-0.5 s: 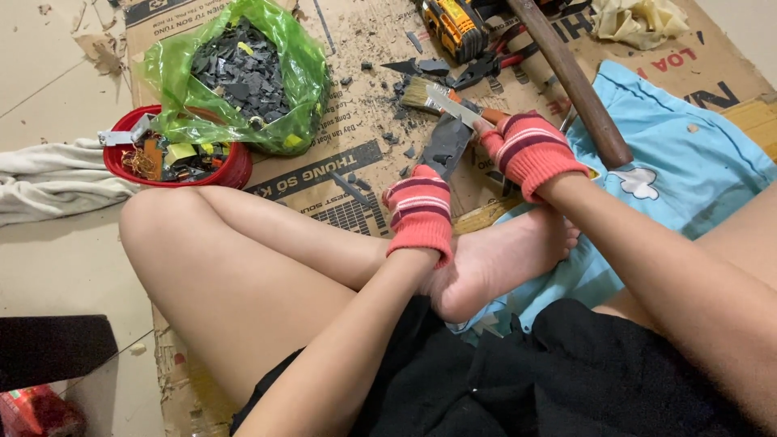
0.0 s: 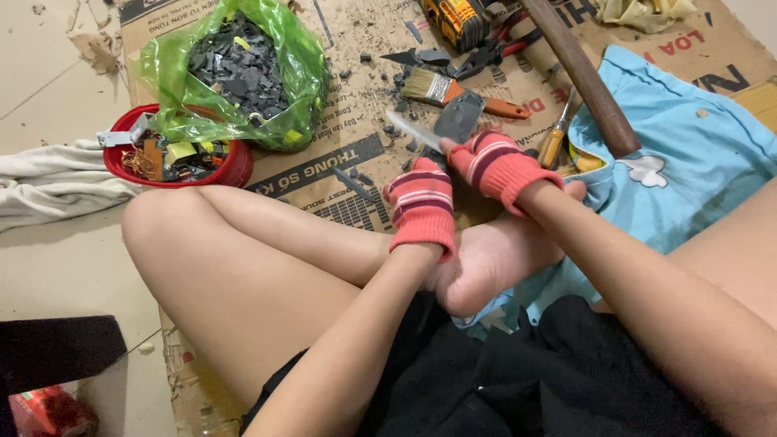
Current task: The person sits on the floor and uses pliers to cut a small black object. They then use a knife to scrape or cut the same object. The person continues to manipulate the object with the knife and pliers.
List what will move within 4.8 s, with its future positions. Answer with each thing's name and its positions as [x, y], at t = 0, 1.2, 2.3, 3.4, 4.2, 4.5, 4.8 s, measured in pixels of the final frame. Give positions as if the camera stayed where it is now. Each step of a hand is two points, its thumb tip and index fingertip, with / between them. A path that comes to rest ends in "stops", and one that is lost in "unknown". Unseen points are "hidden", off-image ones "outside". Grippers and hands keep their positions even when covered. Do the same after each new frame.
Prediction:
long dark gray plastic device: [450, 131] [447, 144] [449, 150] [449, 141] stops
knife with yellow handle: [435, 142] [475, 120] [483, 136] [507, 110] [555, 100] [561, 101] [570, 94]
left hand: [458, 186]/[418, 175] [458, 186]/[416, 168] [462, 184]/[419, 160] [452, 188]/[410, 161] [447, 180]/[445, 175] [468, 180]/[473, 179] [498, 179]/[496, 173]
right hand: [445, 151]/[457, 165] [480, 130]/[503, 154] [487, 151]/[512, 175] [516, 118]/[509, 157] [558, 108]/[549, 133] [562, 102]/[552, 129] [569, 96]/[558, 125]

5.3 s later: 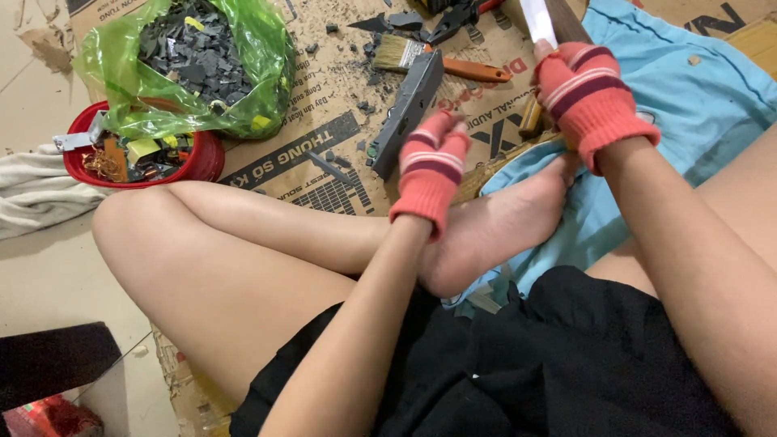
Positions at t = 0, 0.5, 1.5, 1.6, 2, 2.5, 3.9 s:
long dark gray plastic device: [408, 110] [404, 107] [437, 119] [439, 118] [444, 117] [475, 119] [424, 120]
knife with yellow handle: [545, 40] [478, 85] [501, 64] [496, 71] [495, 66] [507, 59] [462, 80]
left hand: [465, 136]/[470, 120] [384, 117]/[364, 119] [443, 166]/[394, 131] [440, 172]/[398, 140] [447, 170]/[400, 130] [491, 146]/[440, 117] [421, 155]/[400, 139]
right hand: [544, 46]/[537, 80] [489, 103]/[499, 98] [509, 85]/[513, 78] [507, 89]/[511, 76] [510, 86]/[505, 88] [519, 61]/[516, 95] [476, 85]/[491, 112]

